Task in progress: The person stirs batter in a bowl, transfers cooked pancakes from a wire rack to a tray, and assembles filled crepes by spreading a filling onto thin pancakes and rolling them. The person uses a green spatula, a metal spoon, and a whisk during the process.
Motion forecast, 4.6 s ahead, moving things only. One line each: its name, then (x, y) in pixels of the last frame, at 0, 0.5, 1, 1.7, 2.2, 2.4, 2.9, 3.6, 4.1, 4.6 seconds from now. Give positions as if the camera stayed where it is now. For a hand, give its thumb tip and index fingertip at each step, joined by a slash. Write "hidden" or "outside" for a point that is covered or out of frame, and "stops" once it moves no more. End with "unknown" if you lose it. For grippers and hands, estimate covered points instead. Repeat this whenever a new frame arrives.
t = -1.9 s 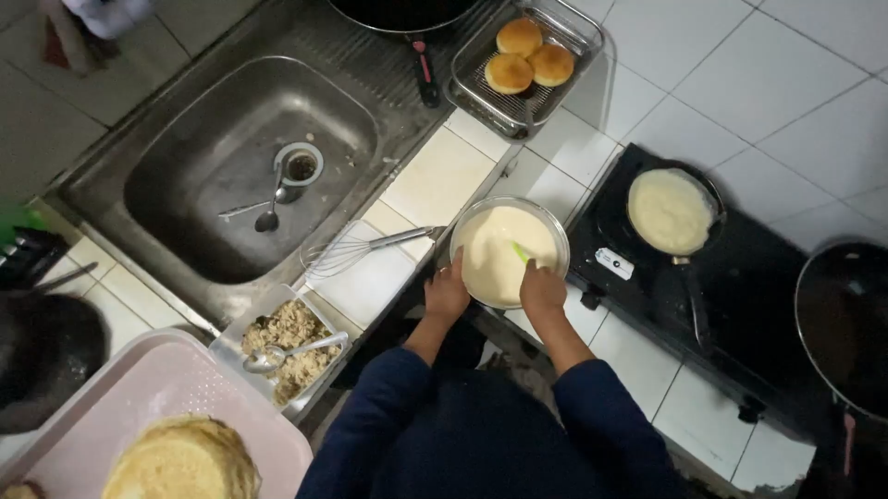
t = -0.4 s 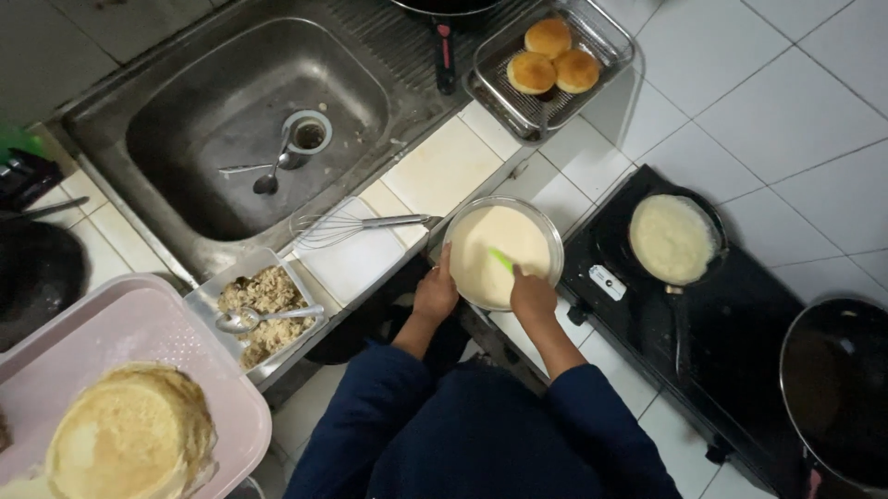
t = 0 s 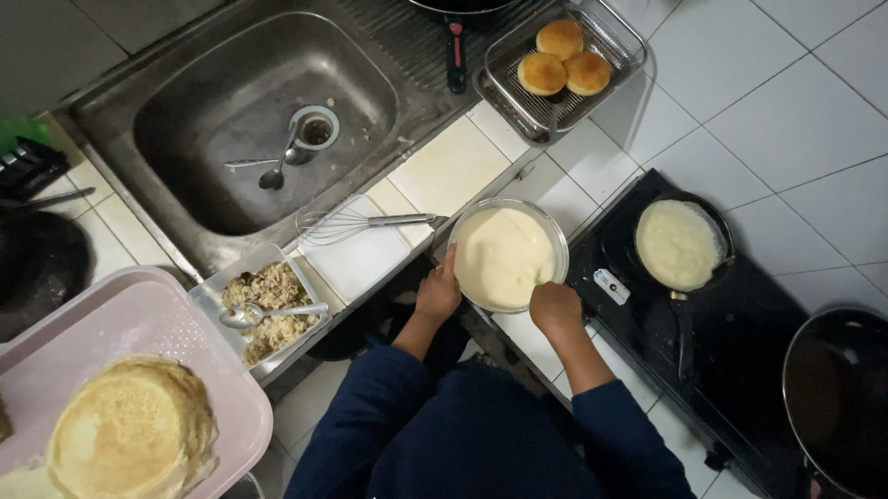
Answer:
green plastic ladle: (538, 280) (522, 252) (513, 290) (524, 299) (534, 259) (536, 284) (515, 257) (527, 287) (562, 246) (559, 242)
right hand: (546, 307)/(543, 307) (533, 282)/(531, 262) (530, 300)/(527, 292) (543, 315)/(537, 318) (538, 282)/(542, 270) (542, 299)/(541, 303) (525, 278)/(524, 263) (559, 319)/(561, 313) (591, 314)/(597, 292) (583, 303)/(591, 292)

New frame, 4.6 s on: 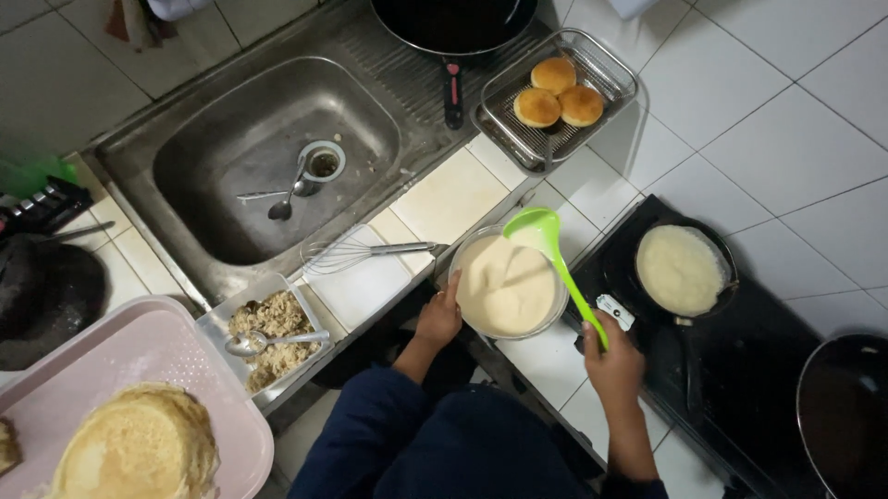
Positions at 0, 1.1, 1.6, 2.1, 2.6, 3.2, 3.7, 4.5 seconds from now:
green plastic ladle: (561, 266) (506, 319) (522, 298) (524, 276) (501, 304) (513, 306) (531, 300) (541, 292)
right hand: (586, 326)/(594, 315) (521, 332)/(520, 332) (527, 325)/(527, 323) (531, 298)/(533, 292) (518, 313)/(519, 313) (520, 328)/(518, 332) (530, 326)/(534, 315) (544, 315)/(545, 319)

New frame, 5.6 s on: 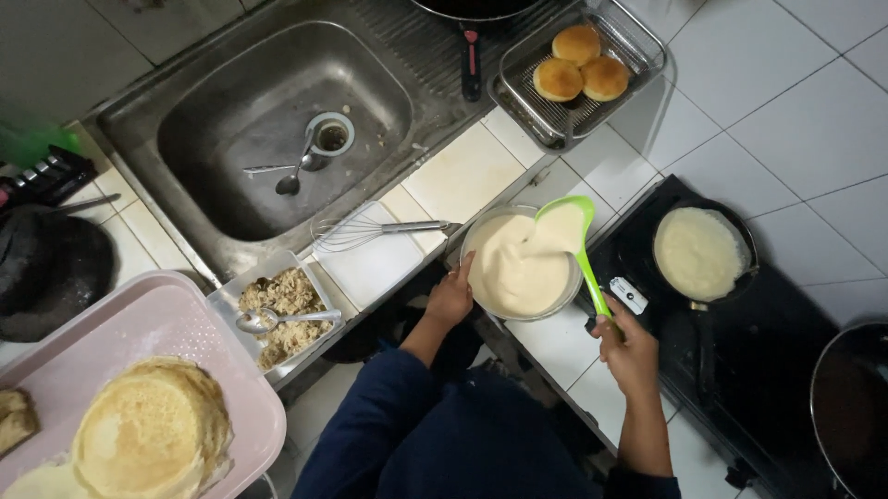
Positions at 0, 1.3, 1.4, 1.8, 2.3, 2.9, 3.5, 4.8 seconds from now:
green plastic ladle: (581, 258) (541, 299) (535, 305) (550, 279) (591, 254) (537, 249) (514, 278) (603, 251)
right hand: (604, 319)/(605, 299) (549, 311)/(547, 298) (549, 317)/(548, 307) (584, 319)/(585, 307) (614, 310)/(620, 289) (562, 281)/(554, 266) (528, 297)/(521, 281) (626, 304)/(631, 283)

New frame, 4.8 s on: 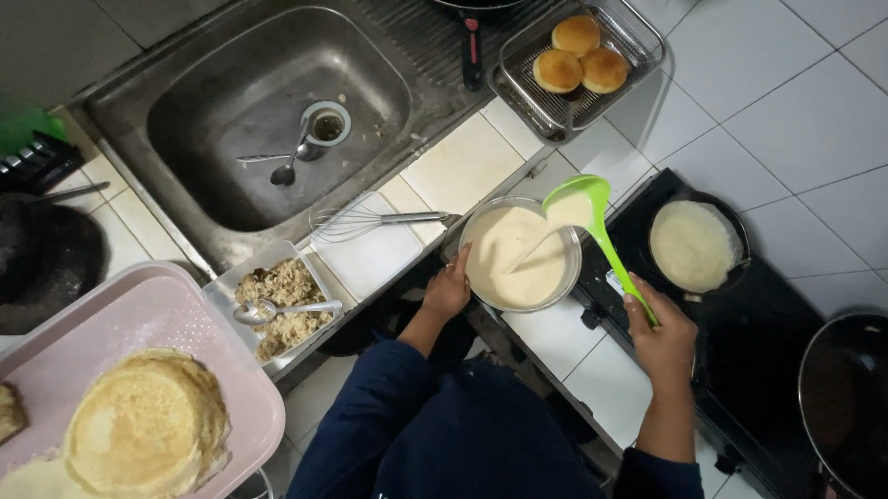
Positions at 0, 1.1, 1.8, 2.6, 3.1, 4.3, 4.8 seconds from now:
green plastic ladle: (605, 243) (538, 249) (527, 297) (583, 255) (587, 246) (535, 285) (563, 274)
right hand: (627, 295)/(632, 275) (551, 270)/(550, 263) (543, 309)/(538, 300) (606, 306)/(607, 289) (607, 297)/(609, 281) (552, 301)/(550, 293) (599, 314)/(602, 306)

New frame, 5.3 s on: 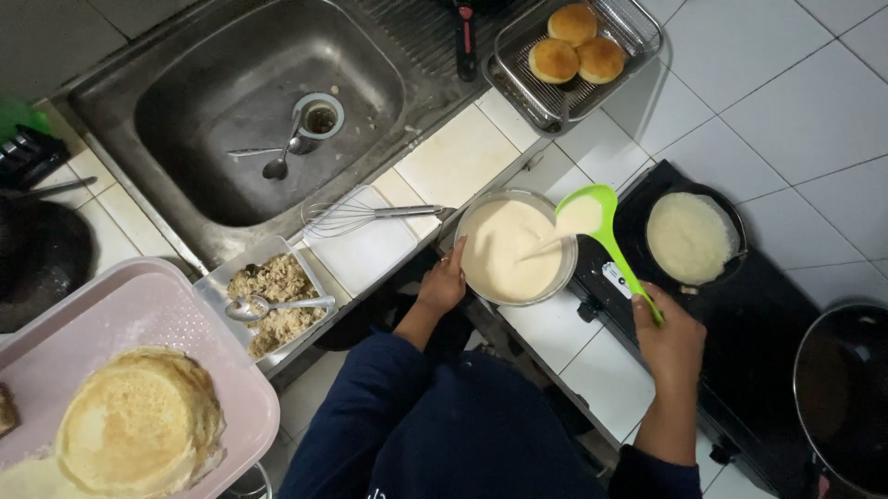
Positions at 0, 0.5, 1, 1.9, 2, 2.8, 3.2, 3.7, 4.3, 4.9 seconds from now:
green plastic ladle: (610, 245) (576, 244) (540, 240) (533, 276) (540, 272) (588, 224) (541, 245) (532, 256) (540, 257) (514, 255)
right hand: (640, 298)/(647, 286) (595, 287)/(594, 267) (558, 271)/(554, 256) (571, 301)/(566, 291) (581, 299)/(576, 290) (621, 283)/(621, 265) (565, 284)/(559, 268) (559, 292)/(551, 279) (532, 287)/(528, 294) (531, 276)/(530, 264)

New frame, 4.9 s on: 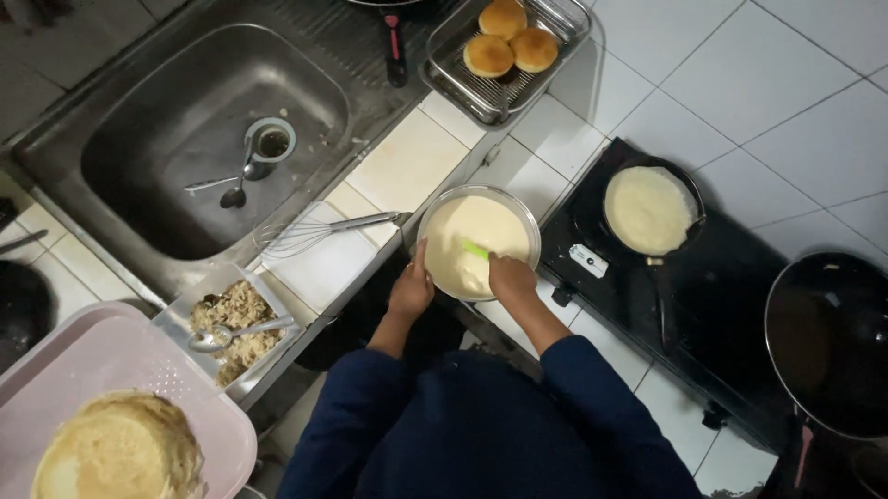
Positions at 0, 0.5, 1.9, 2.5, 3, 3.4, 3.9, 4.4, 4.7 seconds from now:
green plastic ladle: (477, 251) (487, 260) (526, 259) (526, 259) (526, 259) (526, 259) hidden hidden hidden
wire basket on tray with three golden buns: (508, 46) (508, 46) (508, 46) (509, 51) (524, 92) (508, 169) (284, 322) outside outside
left hand: (424, 274)/(424, 239) (425, 275)/(420, 236) (463, 215)/(454, 215) (478, 89)/(458, 91) (488, 169)/(469, 156) (475, 262)/(456, 239) (300, 459)/(277, 412) outside outside
right hand: (495, 270)/(495, 258) (492, 281)/(492, 283) (541, 228)/(541, 222) (518, 104)/(522, 111) (569, 148)/(564, 140) (583, 207)/(583, 202) (297, 359)/(316, 336) outside outside

